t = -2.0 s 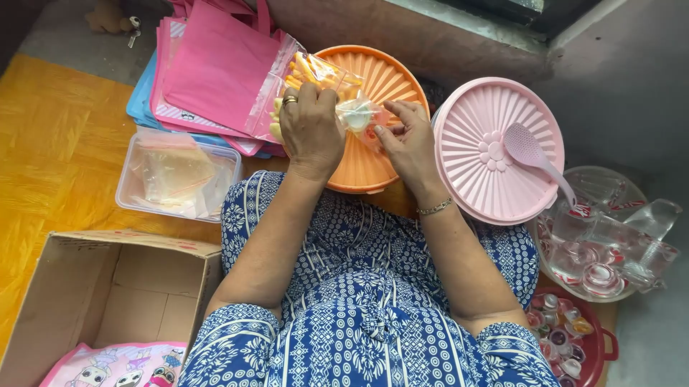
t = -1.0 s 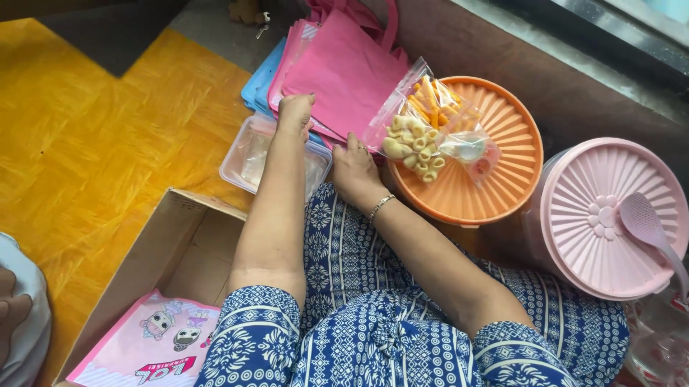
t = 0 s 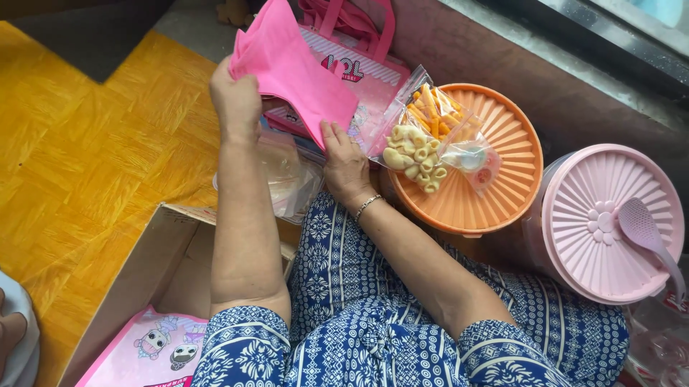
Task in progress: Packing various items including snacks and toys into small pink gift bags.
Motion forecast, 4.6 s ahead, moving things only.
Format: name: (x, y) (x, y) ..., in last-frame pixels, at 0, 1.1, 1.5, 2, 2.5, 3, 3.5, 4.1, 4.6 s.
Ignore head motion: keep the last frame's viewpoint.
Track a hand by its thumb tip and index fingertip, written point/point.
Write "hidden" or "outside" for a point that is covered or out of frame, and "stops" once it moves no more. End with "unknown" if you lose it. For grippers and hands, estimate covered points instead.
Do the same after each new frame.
pink LOL Surprise gift bag: (295, 73) (686, 230) (662, 221) (668, 251) (651, 251) (625, 248) (629, 250) (640, 254) (632, 254)
lilac plastic rice spoon: (646, 234) hidden hidden hidden hidden hidden hidden (674, 324) outside
left hand: (251, 84)/(258, 53) (557, 229)/(557, 207) (529, 215)/(526, 190) (533, 235)/(533, 210) (525, 236)/(526, 209) (548, 256)/(535, 194) (541, 245)/(537, 205) (548, 256)/(545, 213) (547, 259)/(543, 215)
right hand: (334, 152)/(324, 121) (679, 310)/outside outside (653, 348)/(647, 347) (646, 336)/(648, 345) (674, 321)/(665, 305) (621, 321)/(605, 313) (605, 343)/(612, 334) (685, 321)/outside

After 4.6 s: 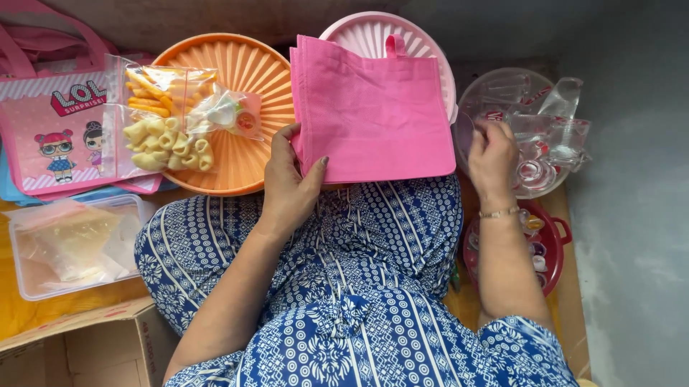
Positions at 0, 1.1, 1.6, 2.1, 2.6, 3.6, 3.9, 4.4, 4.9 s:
pink LOL Surprise gift bag: (374, 114) (371, 123) (347, 121) (374, 119) (380, 110) (376, 104) (368, 113) (368, 112) (403, 11)
dark feather duster: hidden hidden (411, 114) (388, 135) (368, 154) (368, 141) (496, 102) (497, 84) (616, 57)
lilac plastic rice spoon: (465, 142) (459, 159) stops
left hand: (325, 160)/(301, 125) (328, 160)/(316, 153) (322, 148)/(318, 147) (328, 155)/(316, 134) (317, 167)/(316, 164) (304, 122)/(298, 123) (322, 120)/(296, 116) (311, 116)/(265, 81) (406, 83)/(406, 83)
right hand: (475, 134)/(474, 125) (450, 191)/(448, 171) (478, 230)/(460, 193) (480, 234)/(457, 196) (475, 230)/(451, 196) (456, 209)/(440, 184) (519, 178)/(520, 155) (508, 165)/(510, 150) (572, 163)/(577, 145)

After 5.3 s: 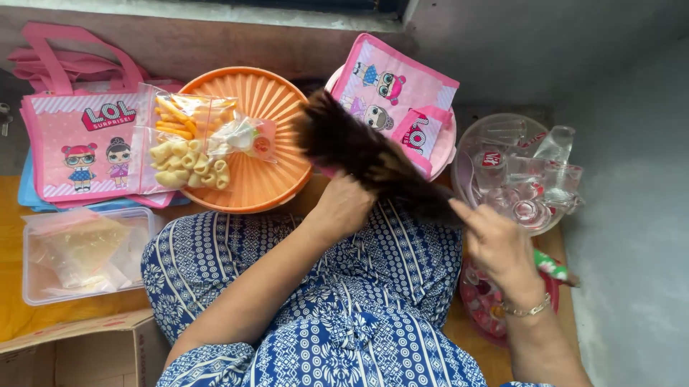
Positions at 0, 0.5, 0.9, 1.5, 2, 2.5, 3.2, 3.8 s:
pink LOL Surprise gift bag: (393, 108) (398, 116) (393, 129) (388, 139) (396, 137) (394, 132) (385, 132) (371, 126)
dark feather duster: (382, 167) (370, 173) (507, 121) (482, 111) (526, 127) (519, 127) (470, 84) (444, 89)
left hand: (370, 193)/(378, 193) (387, 193)/(393, 180) (379, 203)/(392, 175) (383, 186)/(385, 187) (399, 214)/(390, 184) (390, 190)/(386, 185) (382, 196)/(383, 194) (404, 200)/(408, 154)
right hand: (474, 220)/(453, 200) (464, 224)/(447, 205) (525, 192)/(534, 179) (505, 201)/(502, 193) (552, 196)/(554, 181) (529, 203)/(537, 195) (432, 169)/(438, 177) (415, 181)/(427, 179)

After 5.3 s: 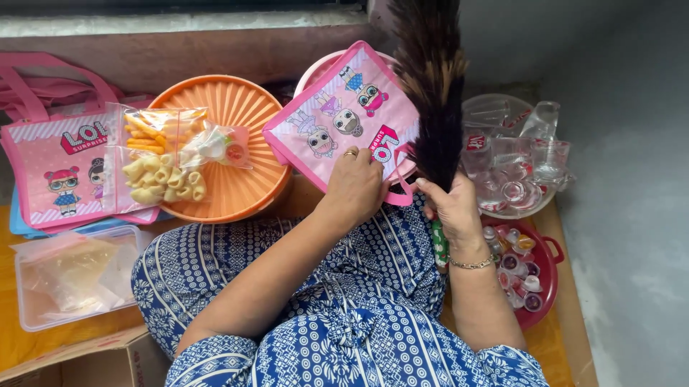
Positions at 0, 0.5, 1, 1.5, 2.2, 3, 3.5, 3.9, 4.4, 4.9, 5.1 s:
pink LOL Surprise gift bag: (347, 120) (340, 121) (344, 129) (370, 131) (366, 143) (365, 135) (378, 120) (473, 102) (541, 111) (514, 88) (549, 104)
dark feather duster: (436, 91) (409, 75) (411, 71) (483, 83) (367, 79) (520, 143) (488, 184) (494, 205) (520, 231) (516, 212) (511, 207)
left hand: (388, 181)/(374, 171) (364, 142)/(359, 154) (349, 146)/(346, 158) (355, 161)/(370, 158) (377, 171)/(376, 143) (348, 145)/(367, 131) (416, 175)/(377, 182) (474, 241)/(446, 208) (491, 197)/(492, 184) (473, 151)/(471, 133) (480, 157)/(483, 151)
right hand: (419, 182)/(424, 173) (394, 162)/(404, 166) (397, 165)/(401, 154) (448, 165)/(456, 163) (410, 154)/(409, 150) (560, 240)/(562, 253) (525, 241)/(534, 260) (494, 214)/(489, 214) (510, 217)/(512, 204) (510, 210)/(537, 193) (465, 217)/(474, 196)

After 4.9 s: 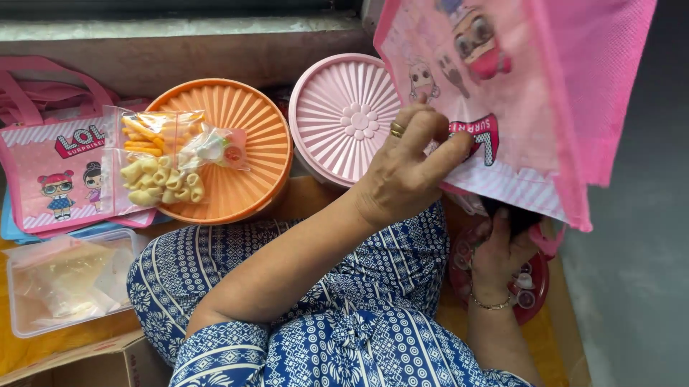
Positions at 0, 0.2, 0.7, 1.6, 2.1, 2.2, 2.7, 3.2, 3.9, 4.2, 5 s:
pink LOL Surprise gift bag: (506, 97) (539, 111) (457, 86) (454, 67) (513, 103) (496, 92) (500, 68) (542, 116) (583, 137) (530, 80) (362, 84)
dark feather duster: (510, 215) (505, 210) (494, 199) (435, 194) (456, 204) (460, 206) (515, 158) (500, 190) (481, 234) (499, 190) (508, 196)
left hand: (468, 156)/(466, 139) (475, 162)/(478, 157) (440, 147)/(459, 113) (424, 123)/(436, 90) (441, 151)/(457, 129) (432, 145)/(448, 117) (426, 133)/(406, 80) (450, 165)/(477, 149) (476, 161)/(504, 146) (432, 129)/(441, 100) (421, 72)/(420, 60)
right hand: (505, 213)/(530, 197) (461, 221)/(470, 200) (486, 200)/(493, 186) (445, 218)/(442, 213) (456, 210)/(461, 196) (457, 208)/(464, 192) (500, 195)/(480, 208) (485, 198)/(477, 208) (522, 192)/(513, 200) (496, 202)/(500, 188) (559, 272)/(558, 285)

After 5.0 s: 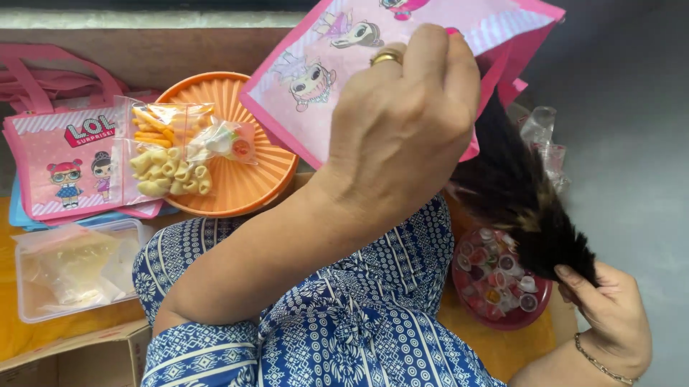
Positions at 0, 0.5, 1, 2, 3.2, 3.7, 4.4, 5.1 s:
pink LOL Surprise gift bag: (377, 70) (358, 140) (376, 156) (368, 131) (355, 147) (366, 92) (355, 136) (336, 150)
dark feather duster: (517, 193) (556, 180) (395, 91) (567, 97) (424, 150) (495, 99) (429, 128) (461, 125)
left hand: (439, 58)/(439, 46) (396, 130)/(401, 144) (333, 98)/(349, 81) (417, 173)/(409, 167) (397, 210)/(405, 193) (281, 93)/(285, 98) (324, 138)/(307, 128) (301, 141)/(281, 137)
right hand: (566, 271)/(565, 285) (584, 265)/(585, 276) (418, 182)/(432, 168) (506, 192)/(481, 188) (486, 224)/(485, 202) (504, 211)/(501, 204) (464, 204)/(461, 182) (479, 187)/(475, 184)

